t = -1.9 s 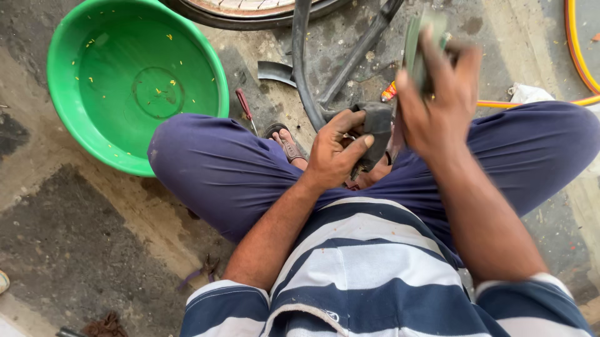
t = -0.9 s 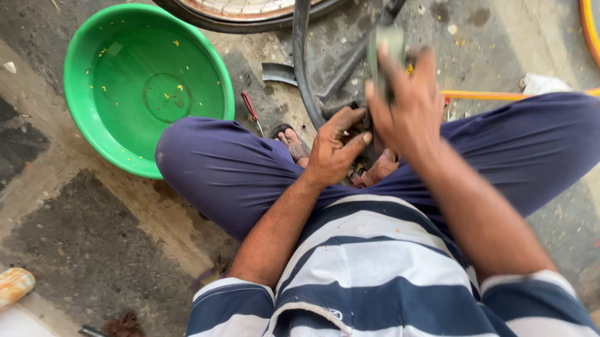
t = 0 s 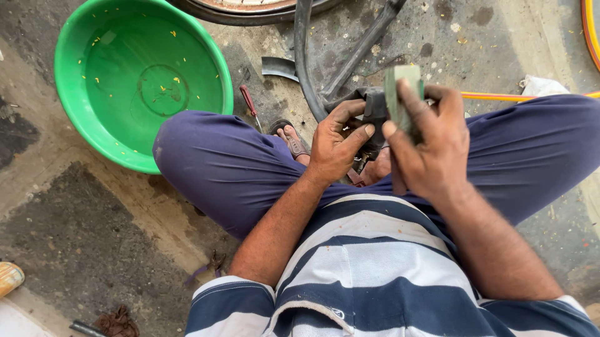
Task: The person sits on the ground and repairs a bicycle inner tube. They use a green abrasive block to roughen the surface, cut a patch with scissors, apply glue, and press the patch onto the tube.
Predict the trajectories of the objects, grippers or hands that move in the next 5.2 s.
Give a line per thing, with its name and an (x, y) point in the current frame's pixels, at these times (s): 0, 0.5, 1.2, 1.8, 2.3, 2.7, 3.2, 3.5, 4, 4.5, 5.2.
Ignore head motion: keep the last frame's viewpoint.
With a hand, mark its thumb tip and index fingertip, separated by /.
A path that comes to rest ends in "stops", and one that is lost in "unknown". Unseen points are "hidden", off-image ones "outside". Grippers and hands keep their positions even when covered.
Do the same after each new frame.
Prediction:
green abrasive block: (401, 108) (402, 107) (427, 66) (402, 108) (416, 48) (423, 41) (409, 100) (433, 52) (391, 120) (416, 84) (382, 106)
black bicycle inner tube: (373, 112) (372, 105) (382, 110) (375, 115) (373, 114) (368, 117) (367, 118) (368, 122) (366, 120) (353, 111) (356, 112)
left hand: (369, 129)/(372, 107) (373, 126)/(375, 114) (375, 126)/(378, 112) (380, 132)/(381, 112) (376, 133)/(382, 120) (370, 136)/(379, 118) (367, 141)/(381, 116) (367, 143)/(380, 114) (374, 145)/(384, 116) (368, 131)/(356, 111) (365, 136)/(372, 120)
right hand: (390, 126)/(406, 84) (390, 115)/(409, 76) (400, 95)/(420, 54) (403, 108)/(403, 72) (400, 77)/(416, 35) (401, 70)/(420, 27) (396, 110)/(411, 70) (410, 76)/(429, 32) (386, 121)/(399, 86) (401, 97)/(423, 64) (369, 123)/(384, 85)

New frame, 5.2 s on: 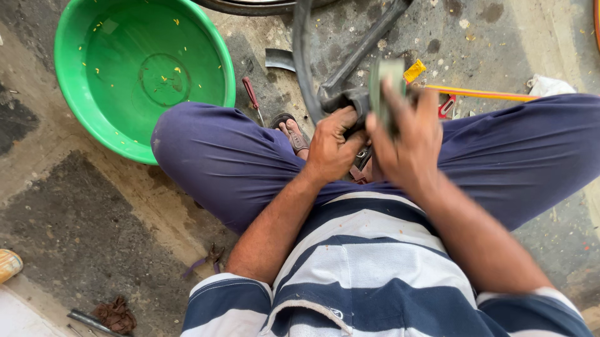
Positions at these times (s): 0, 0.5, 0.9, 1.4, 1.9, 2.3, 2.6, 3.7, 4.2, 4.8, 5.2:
green abrasive block: (385, 99) (408, 44) (407, 42) (405, 95) (394, 90) (397, 98) (397, 112) (402, 86) (389, 68) (419, 59) (399, 94)
black bicycle inner tube: (358, 105) (366, 114) (361, 110) (361, 110) (364, 119) (366, 126) (368, 121) (366, 118) (364, 119) (370, 118) (367, 114)
left hand: (366, 130)/(374, 114) (366, 135)/(366, 127) (362, 131)/(371, 112) (362, 133)/(371, 109) (364, 146)/(379, 118) (366, 151)/(380, 117) (366, 148)/(379, 110) (365, 140)/(374, 115) (364, 142)/(367, 110) (367, 143)/(362, 105) (370, 143)/(376, 106)
right hand: (371, 117)/(387, 77) (394, 73)/(411, 31) (388, 66)/(407, 24) (389, 109)/(406, 72) (382, 111)/(397, 76) (388, 105)/(405, 70) (385, 131)/(400, 95) (396, 98)/(415, 61) (375, 89)/(392, 53) (395, 93)/(410, 53) (384, 119)/(400, 81)

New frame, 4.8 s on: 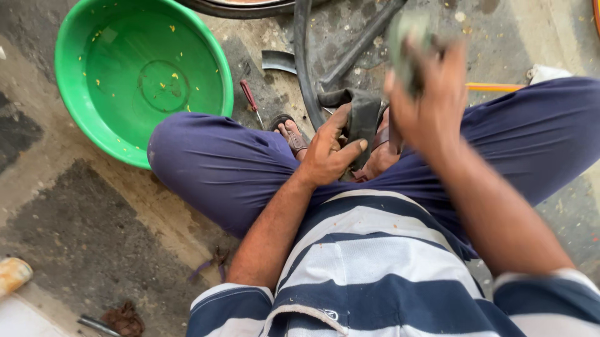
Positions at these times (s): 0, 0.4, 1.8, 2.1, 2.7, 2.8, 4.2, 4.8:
green abrasive block: (408, 56) (389, 93) (380, 42) (374, 71) (406, 35) (373, 107) (412, 84) (367, 88)
black bicycle inner tube: (364, 116) (360, 113) (354, 109) (344, 102) (361, 104) (344, 100) (369, 114) (359, 110)
left hand: (361, 141)/(355, 103) (364, 142)/(368, 105) (364, 133)/(361, 124) (359, 133)/(363, 113) (357, 127)/(364, 109) (358, 125)/(364, 106) (366, 134)/(376, 106) (359, 137)/(364, 101)
right hand: (386, 91)/(398, 51) (376, 117)/(389, 79) (368, 71)/(385, 29) (362, 98)/(377, 60) (383, 69)/(400, 29) (361, 129)/(375, 90) (395, 97)/(413, 57) (360, 94)/(376, 78)

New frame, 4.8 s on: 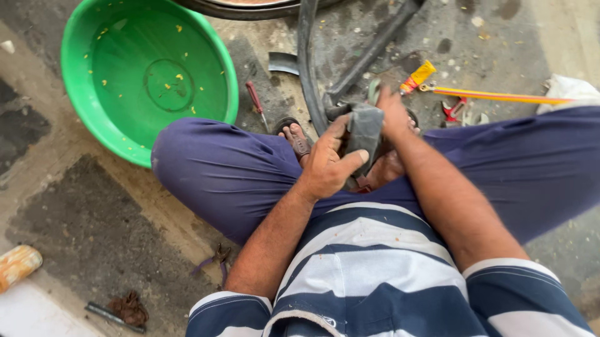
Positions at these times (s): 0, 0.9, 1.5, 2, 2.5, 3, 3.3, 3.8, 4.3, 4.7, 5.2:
green abrasive block: (375, 94) (361, 103) stops
black bicycle inner tube: (364, 129) (363, 142) (366, 146) (364, 145) (367, 145) (371, 152) (366, 148) (375, 151) (371, 148) (361, 147) (365, 148)
left hand: (363, 157)/(369, 119) (366, 173)/(372, 132) (340, 142)/(372, 135) (352, 133)/(371, 133) (338, 132)/(364, 136) (351, 138)/(382, 142) (353, 136)/(365, 133) (362, 135)/(389, 143) (369, 141)/(376, 134) (352, 137)/(359, 134) (355, 140)/(364, 132)
right hand: (367, 101)/(384, 83) (430, 141)/(407, 114) (378, 117)/(375, 79) (375, 119)/(380, 83) (375, 118)/(383, 83) (380, 121)/(385, 89) (378, 116)/(372, 94) (384, 115)/(384, 88) (382, 114)/(389, 91) (366, 126)/(371, 94) (373, 121)/(380, 90)

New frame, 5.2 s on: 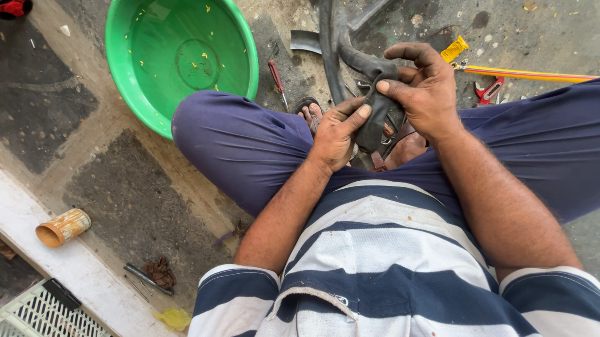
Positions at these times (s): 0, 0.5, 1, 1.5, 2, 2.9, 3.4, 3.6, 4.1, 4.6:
black bicycle inner tube: (374, 117) (384, 123) (384, 115) (386, 117) (388, 111) (366, 119) (351, 139) (355, 138) (353, 131) (359, 114)
left hand: (363, 109)/(374, 101) (380, 112)/(388, 107) (379, 110)/(388, 104) (366, 102)/(385, 102) (390, 124)/(394, 103) (359, 124)/(374, 109) (352, 135)/(359, 119) (352, 139)/(359, 123) (356, 146)/(345, 92) (352, 123)/(350, 80)
right hand: (382, 86)/(391, 52) (379, 79)/(376, 65) (381, 75)/(380, 57) (381, 73)/(378, 56) (390, 66)/(387, 50) (386, 74)/(385, 60) (359, 124)/(340, 102) (360, 120)/(343, 102) (361, 117)/(354, 91) (439, 4)/outside

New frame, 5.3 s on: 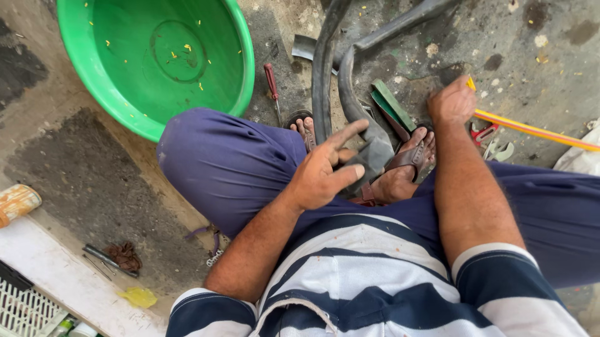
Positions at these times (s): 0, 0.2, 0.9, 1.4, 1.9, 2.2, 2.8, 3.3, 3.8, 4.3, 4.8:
black bicycle inner tube: (373, 157) (374, 161) (342, 193) (351, 191) (351, 144) (352, 129) (397, 54) (387, 34) stops
yellow glue tube: (468, 85) (472, 83) (366, 93) (362, 85) (396, 38) (403, 52) (422, 109) (412, 107) (414, 114) (423, 115) (455, 130)
curved black rubber strip: (305, 48) (305, 48) (305, 48) (305, 48) (305, 48) (305, 48) (305, 48) (305, 48) (305, 48) (294, 74) (330, 60)
left hand: (359, 172)/(365, 121) (358, 178)/(360, 123) (336, 211)/(350, 189) (348, 238)/(368, 212) (354, 195)/(363, 170) (356, 183)/(355, 154) (418, 87)/(415, 57) (381, 86)/(380, 75) (283, 55)/(291, 68) (312, 78)/(302, 76) (319, 54)/(315, 42)
right hand: (439, 88)/(463, 82) (440, 97)/(464, 82) (357, 119)/(374, 119) (350, 107)/(347, 112) (374, 61)/(376, 75) (389, 79)/(384, 67) (402, 138)/(408, 129) (395, 142)/(403, 131) (391, 143)/(407, 133) (416, 125)/(436, 121) unknown

